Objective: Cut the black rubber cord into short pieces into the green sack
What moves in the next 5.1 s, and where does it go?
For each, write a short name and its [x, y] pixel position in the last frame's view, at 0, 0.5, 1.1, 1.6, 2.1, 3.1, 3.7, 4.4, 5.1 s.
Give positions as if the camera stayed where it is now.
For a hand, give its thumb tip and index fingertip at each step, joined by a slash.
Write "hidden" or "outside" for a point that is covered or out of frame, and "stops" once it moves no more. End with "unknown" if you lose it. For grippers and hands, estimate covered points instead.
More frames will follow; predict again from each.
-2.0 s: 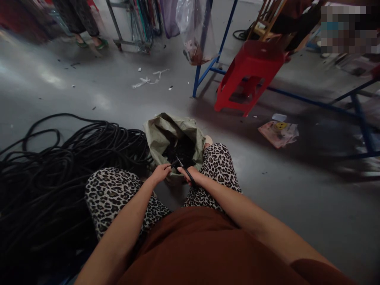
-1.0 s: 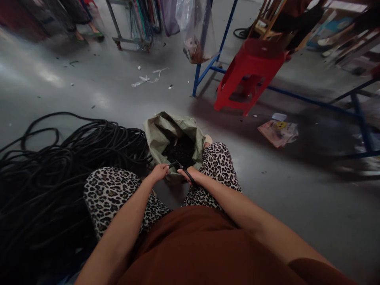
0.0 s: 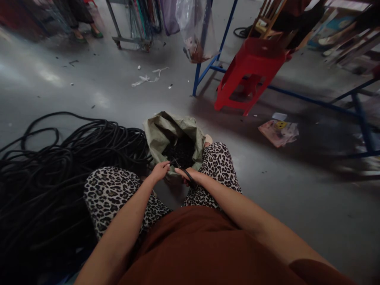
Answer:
left hand: [169, 165]/[172, 164] [171, 167]/[174, 167] [172, 167]/[175, 168] [171, 166]/[173, 166] [169, 166]/[171, 168] [169, 164]/[171, 168] [172, 167]/[171, 172] [171, 166]/[172, 170] [169, 167]/[168, 172]

